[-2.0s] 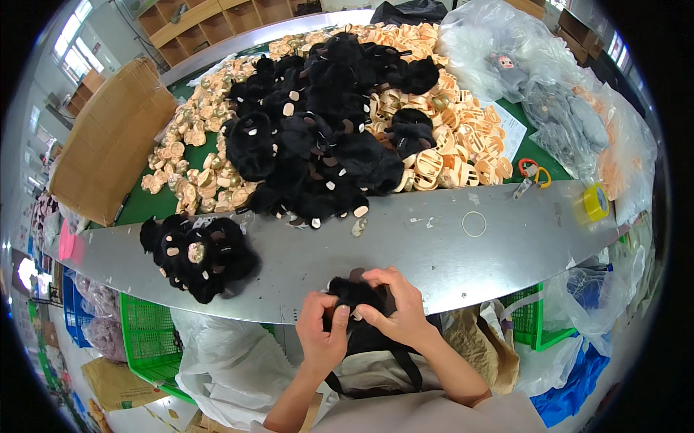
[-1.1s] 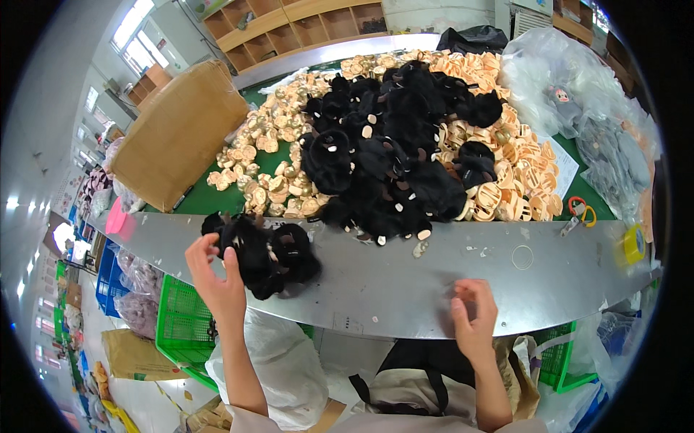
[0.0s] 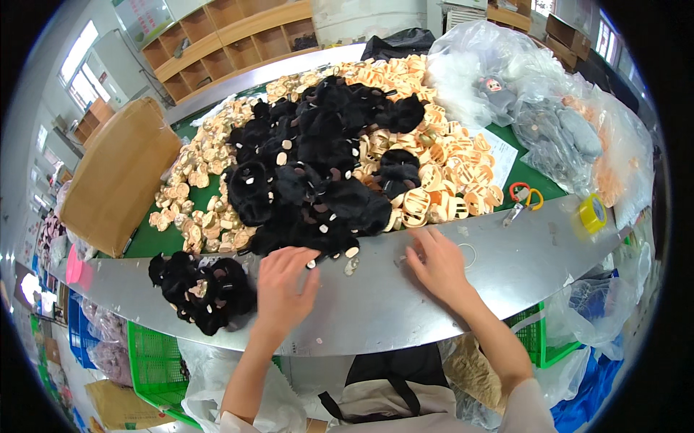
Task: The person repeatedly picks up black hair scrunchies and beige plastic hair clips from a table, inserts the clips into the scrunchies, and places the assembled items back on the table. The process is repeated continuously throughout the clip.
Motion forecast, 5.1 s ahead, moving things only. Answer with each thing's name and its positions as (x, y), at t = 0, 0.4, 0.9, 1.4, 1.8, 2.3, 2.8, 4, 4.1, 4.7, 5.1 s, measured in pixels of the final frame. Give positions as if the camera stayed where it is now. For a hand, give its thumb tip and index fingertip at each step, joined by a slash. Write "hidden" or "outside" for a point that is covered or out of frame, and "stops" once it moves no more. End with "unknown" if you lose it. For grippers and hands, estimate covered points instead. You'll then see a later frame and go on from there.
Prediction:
black plush toy cover: (358, 206) (362, 202) (354, 223) (351, 303) (332, 305) (360, 349) (341, 349) (334, 350) (332, 353) (334, 352) (336, 360)
gold and beige plastic face piece: hidden hidden (406, 228) (440, 249) (424, 287) (393, 345) (392, 360) (389, 364) (389, 365) stops
left hand: (313, 272)/(313, 254) (355, 235)/(357, 196) (347, 237)/(336, 215) (347, 350)/(345, 317) (337, 342)/(336, 327) (354, 390)/(354, 357) (338, 358)/(339, 332) (338, 355)/(336, 332) (336, 354)/(335, 332) (348, 357)/(339, 335) (345, 363)/(347, 344)
right hand: (411, 253)/(414, 237) (392, 229)/(400, 210) (422, 233)/(423, 222) (430, 255)/(433, 245) (387, 328)/(379, 309) (367, 348)/(371, 348) (371, 358)/(381, 356) (389, 358)/(377, 356) (386, 359)/(377, 355) (373, 370)/(371, 352) (371, 366)/(367, 356)

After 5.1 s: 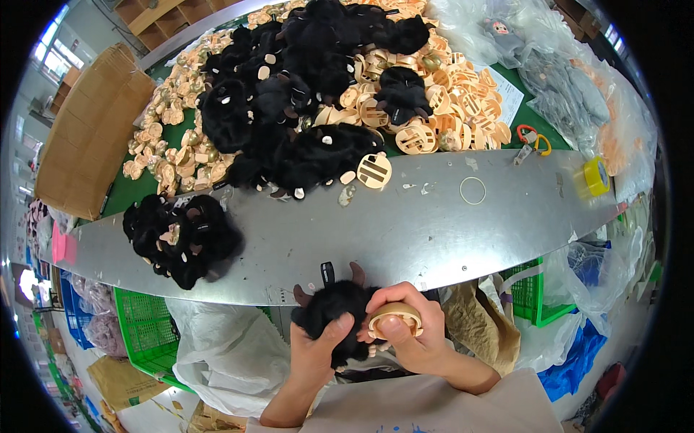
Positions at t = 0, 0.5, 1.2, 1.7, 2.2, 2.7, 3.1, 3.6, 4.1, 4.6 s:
black plush toy cover: (336, 314) (344, 318) (339, 323) (337, 321) (337, 303) (354, 323) (361, 330) (373, 333) (361, 314) (350, 317)
gold and beige plastic face piece: (395, 320) (400, 319) (400, 319) (390, 312) (368, 309) (393, 317) (389, 308) (385, 299) (392, 309) (380, 311)
left hand: (346, 316)/(347, 292) (337, 312)/(343, 291) (354, 329)/(344, 300) (349, 325)/(341, 307) (347, 304)/(349, 292) (353, 323)/(352, 312) (357, 339)/(360, 305) (368, 351)/(376, 321) (381, 328)/(372, 310) (353, 314)/(350, 305)
right hand: (380, 320)/(372, 307) (388, 316)/(377, 305) (393, 315)/(380, 304) (371, 312)/(375, 291) (347, 327)/(360, 279) (370, 332)/(374, 299) (376, 318)/(368, 291) (370, 307)/(362, 289) (386, 313)/(375, 290) (366, 322)/(368, 286)

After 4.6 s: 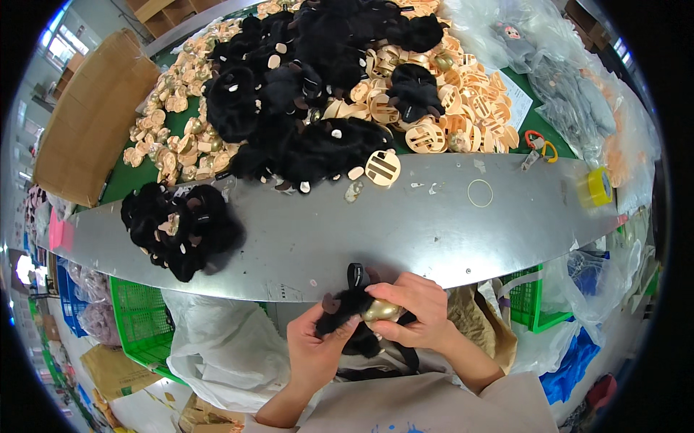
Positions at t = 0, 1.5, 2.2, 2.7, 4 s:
black plush toy cover: (352, 316) (383, 348) (382, 387) (392, 352) (386, 358)
left hand: (355, 314)/(352, 304) (373, 350)/(372, 332) (372, 398)/(374, 376) (372, 363)/(371, 352) (372, 361)/(373, 359)
right hand: (368, 322)/(372, 285) (386, 372)/(396, 344) (391, 396)/(407, 388) (395, 374)/(413, 358) (393, 355)/(392, 339)

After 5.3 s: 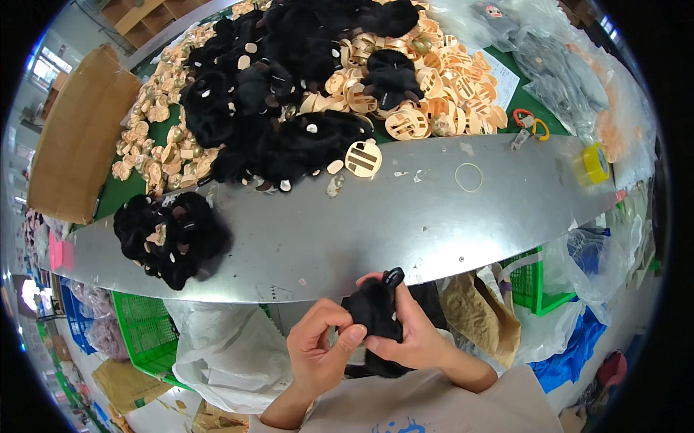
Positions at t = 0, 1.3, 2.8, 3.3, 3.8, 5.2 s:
black plush toy cover: (375, 314) (349, 328) (325, 336) (328, 299) (335, 291) (129, 236)
beige slotted plastic disc: (363, 159) (363, 159) (342, 339) (339, 306) (357, 299) hidden
left hand: (363, 330)/(350, 330) (344, 344)/(330, 312) (359, 333)/(336, 309) (321, 295)/(312, 286) (340, 304)/(325, 308) (136, 239)/(127, 237)
right hand: (370, 337)/(368, 281) (366, 280)/(372, 273) (326, 301)/(345, 310) (333, 306)/(360, 296) (339, 301)/(378, 303) (407, 252)/(404, 238)

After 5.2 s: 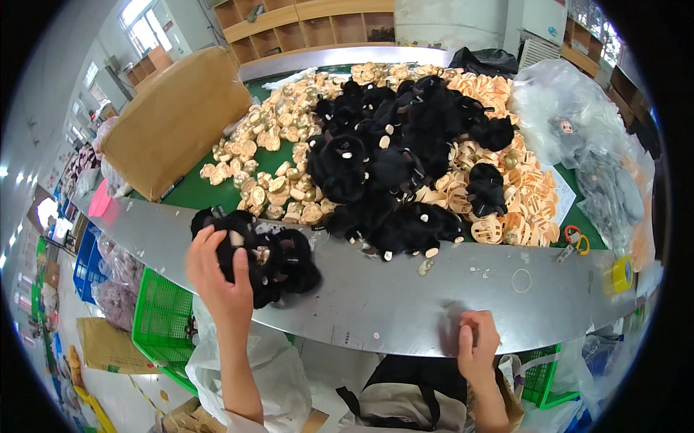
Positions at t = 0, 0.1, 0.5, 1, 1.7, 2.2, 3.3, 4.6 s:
black plush toy cover: (487, 189) (487, 189) (487, 189) (487, 189) (481, 214) (429, 330) (412, 360) (402, 373)
gold and beige plastic face piece: hidden hidden hidden hidden (516, 253) (483, 327) (442, 371) (445, 364)
left hand: (243, 252)/(231, 246) (261, 253)/(246, 240) (254, 257)/(233, 233) (338, 269)/(327, 236) (473, 209)/(474, 198) (434, 329)/(429, 305) (415, 385)/(408, 343) (390, 382)/(388, 351)
right hand: (464, 328)/(465, 317) (478, 323)/(478, 315) (511, 264)/(514, 257) (504, 239)/(519, 228) (520, 260)/(519, 256) (470, 332)/(481, 325) (421, 363)/(424, 364) (421, 362)/(430, 363)

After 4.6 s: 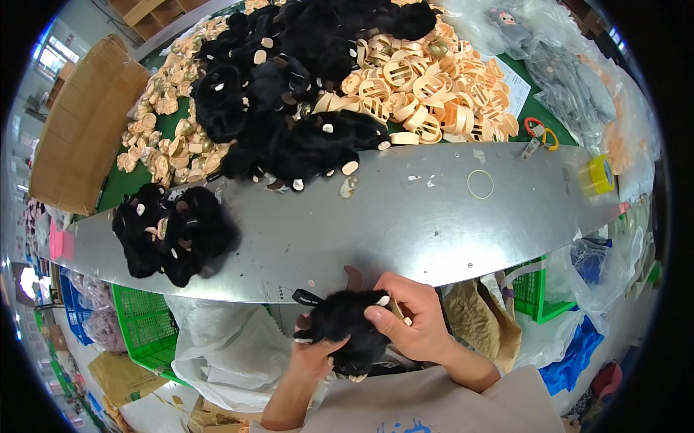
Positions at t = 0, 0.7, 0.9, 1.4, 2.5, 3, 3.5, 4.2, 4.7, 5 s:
black plush toy cover: (349, 328) (322, 319) (326, 315) (331, 312) (338, 309) (365, 329) (381, 330) (364, 316) (371, 318) (371, 308)
gold and beige plastic face piece: (398, 312) (389, 303) (402, 321) (399, 327) (371, 308) (398, 313) (400, 304) (394, 317) (399, 311) (397, 304)
left hand: (343, 337)/(335, 299) (343, 321)/(326, 287) (342, 315)/(325, 286) (348, 313)/(335, 285) (340, 315)/(333, 319) (352, 320)/(355, 308) (367, 343)/(374, 322) (366, 328)/(369, 309) (375, 317)/(371, 305) (376, 314)/(363, 306)
right hand: (364, 315)/(379, 311) (387, 306)/(384, 286) (391, 320)/(387, 305) (381, 331)/(376, 314) (352, 319)/(361, 282) (374, 325)/(381, 294) (384, 318)/(383, 287) (388, 328)/(386, 292) (385, 319)/(394, 286) (381, 309)/(392, 279)

